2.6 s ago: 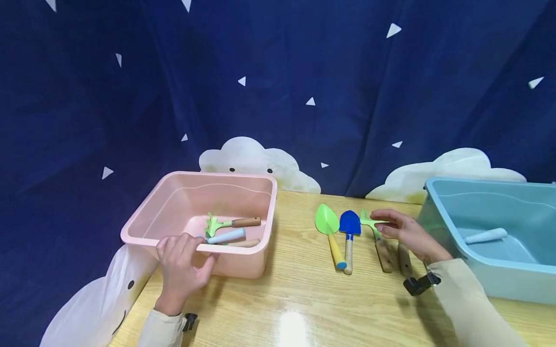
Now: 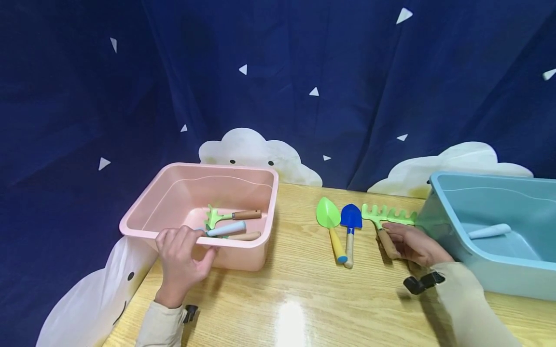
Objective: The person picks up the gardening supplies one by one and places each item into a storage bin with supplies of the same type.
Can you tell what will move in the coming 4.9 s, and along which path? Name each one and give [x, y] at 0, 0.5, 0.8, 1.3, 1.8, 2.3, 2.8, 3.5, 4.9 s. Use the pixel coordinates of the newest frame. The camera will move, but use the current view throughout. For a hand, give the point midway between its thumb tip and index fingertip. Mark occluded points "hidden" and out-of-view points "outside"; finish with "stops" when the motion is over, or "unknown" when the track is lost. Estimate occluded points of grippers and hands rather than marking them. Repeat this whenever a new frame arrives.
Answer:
green toy rake with wooden handle: [381, 231] [378, 231] [378, 230] [379, 230] [376, 220] [371, 210] [366, 208] [378, 203] [327, 184]
right hand: [382, 227] [382, 233] [382, 234] [383, 235] [383, 229] [375, 219] [372, 219] [385, 215] [338, 197]

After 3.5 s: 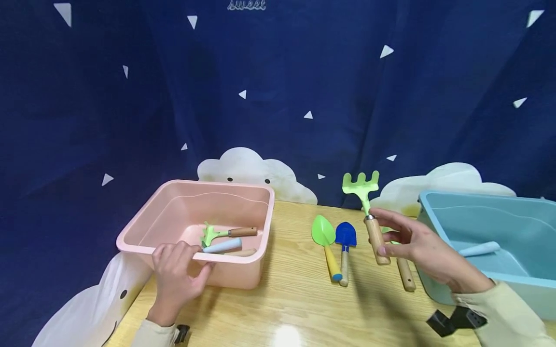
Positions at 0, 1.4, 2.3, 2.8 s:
green toy rake with wooden handle: [369, 217] [320, 198] [275, 196] [260, 198]
right hand: [377, 229] [331, 211] [288, 207] [274, 206]

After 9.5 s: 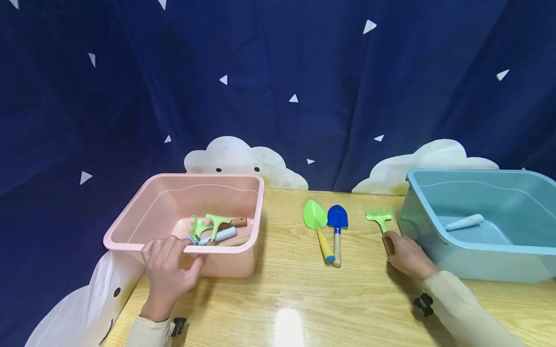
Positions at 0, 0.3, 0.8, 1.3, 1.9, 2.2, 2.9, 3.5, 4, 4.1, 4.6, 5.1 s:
green toy rake with wooden handle: [385, 234] [384, 234] [382, 233] [379, 234] [377, 236] [376, 234] [374, 227] [367, 224] [360, 214] [360, 214] [344, 203] [306, 190]
right hand: [387, 241] [388, 245] [384, 235] [382, 238] [380, 242] [381, 240] [379, 235] [374, 231] [369, 223] [369, 223] [353, 211] [318, 198]

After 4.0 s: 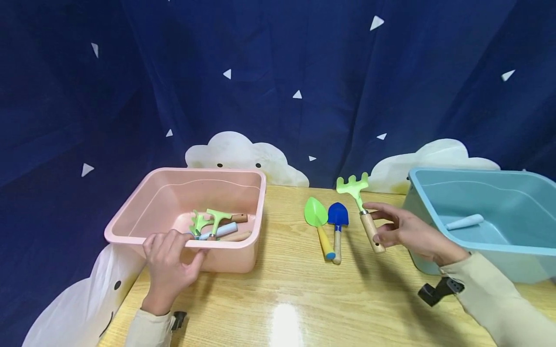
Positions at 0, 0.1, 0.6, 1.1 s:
green toy rake with wooden handle: [363, 212] [364, 212] [347, 201] [309, 187]
right hand: [371, 222] [371, 221] [355, 209] [320, 196]

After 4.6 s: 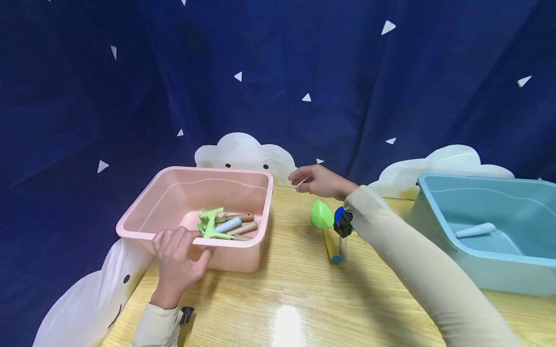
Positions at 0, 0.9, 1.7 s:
right hand: [295, 185] [337, 215] [352, 229]

